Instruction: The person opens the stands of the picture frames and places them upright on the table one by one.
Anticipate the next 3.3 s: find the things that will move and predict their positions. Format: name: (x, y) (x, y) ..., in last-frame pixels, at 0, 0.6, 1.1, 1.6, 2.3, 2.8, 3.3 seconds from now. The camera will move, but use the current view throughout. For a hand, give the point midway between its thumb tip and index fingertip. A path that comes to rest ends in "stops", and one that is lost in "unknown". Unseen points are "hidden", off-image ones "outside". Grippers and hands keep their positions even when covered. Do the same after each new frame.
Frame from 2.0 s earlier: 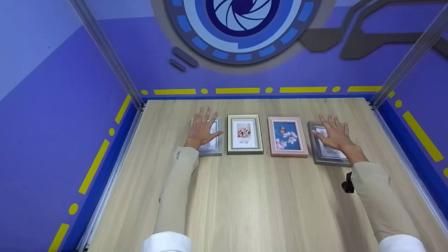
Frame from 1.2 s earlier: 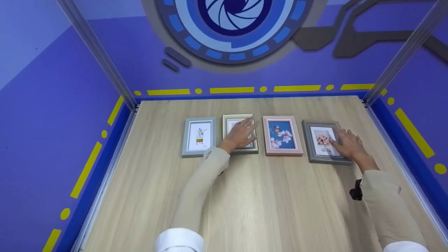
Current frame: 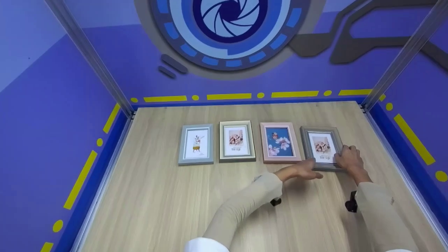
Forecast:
silver-gray picture frame: (323, 148) (323, 148) (325, 149) (329, 150) (326, 141) (299, 134) (274, 134)
left hand: (321, 170) (319, 171) (319, 165) (320, 162) (307, 152) (284, 149) (263, 150)
right hand: (343, 154) (342, 154) (342, 158) (350, 158) (347, 151) (323, 136) (297, 133)

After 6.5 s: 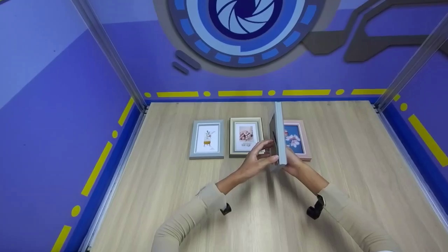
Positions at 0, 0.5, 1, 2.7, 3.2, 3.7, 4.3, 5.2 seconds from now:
silver-gray picture frame: (279, 134) (279, 136) (282, 139) (281, 137) (286, 136) (302, 129) (316, 126) (340, 129)
left hand: (276, 150) (276, 153) (271, 152) (272, 147) (278, 146) (284, 141) (293, 136) (316, 139)

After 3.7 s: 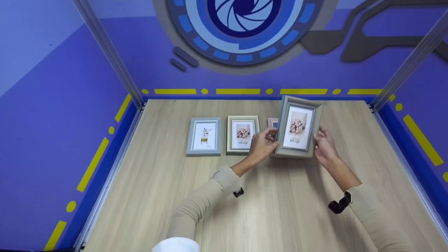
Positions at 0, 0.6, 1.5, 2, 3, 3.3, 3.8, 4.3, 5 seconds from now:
silver-gray picture frame: (298, 127) (313, 125) (336, 128) (341, 134) stops
pink picture frame: (273, 124) (273, 124) (273, 124) (273, 124) (273, 124) (273, 124) (290, 131) stops
left hand: (280, 139) (290, 134) (312, 137) (318, 143) (317, 145) (302, 146) (279, 150) (279, 154) (280, 153)
right hand: (316, 132) (334, 131) (358, 137) (363, 143) (366, 148) (353, 157) (301, 148) (296, 131) (299, 134)

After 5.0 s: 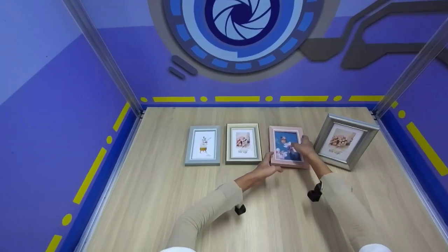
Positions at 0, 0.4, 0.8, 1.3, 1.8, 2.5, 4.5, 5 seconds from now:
pink picture frame: (288, 146) (286, 149) (285, 150) (284, 147) (278, 145) (272, 145) (275, 147) (280, 147)
left hand: (280, 163) (272, 161) (271, 165) (269, 165) (261, 161) (259, 160) (270, 158) (262, 152)
right hand: (300, 142) (298, 143) (297, 143) (301, 141) (295, 144) (282, 151) unknown

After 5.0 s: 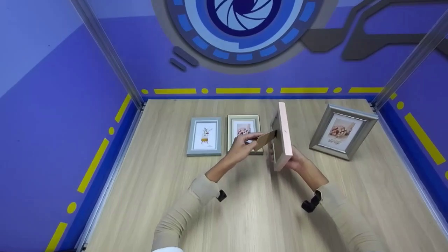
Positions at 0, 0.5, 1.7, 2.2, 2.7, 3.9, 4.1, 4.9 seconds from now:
pink picture frame: (281, 137) (281, 137) (287, 128) (289, 125) (291, 125) stops
left hand: (263, 141) (263, 142) (269, 141) (270, 134) (273, 134) (268, 140) (254, 140) (237, 145)
right hand: (277, 142) (282, 143) (304, 130) (308, 128) (309, 129) (307, 146) (299, 153) (262, 143)

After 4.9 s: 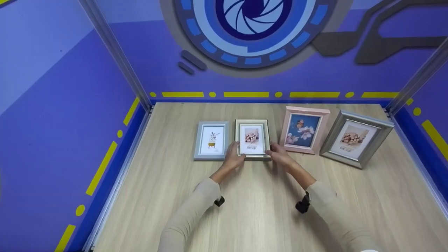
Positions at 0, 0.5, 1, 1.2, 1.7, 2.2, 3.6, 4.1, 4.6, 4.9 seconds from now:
gold picture frame: (252, 139) (253, 139) (254, 141) (254, 143) (254, 143) (253, 142) (261, 138) (262, 140) (266, 142) (267, 142)
left hand: (244, 151) (243, 151) (241, 153) (241, 153) (240, 156) (237, 157) (258, 151) (261, 154) (260, 156) (252, 152)

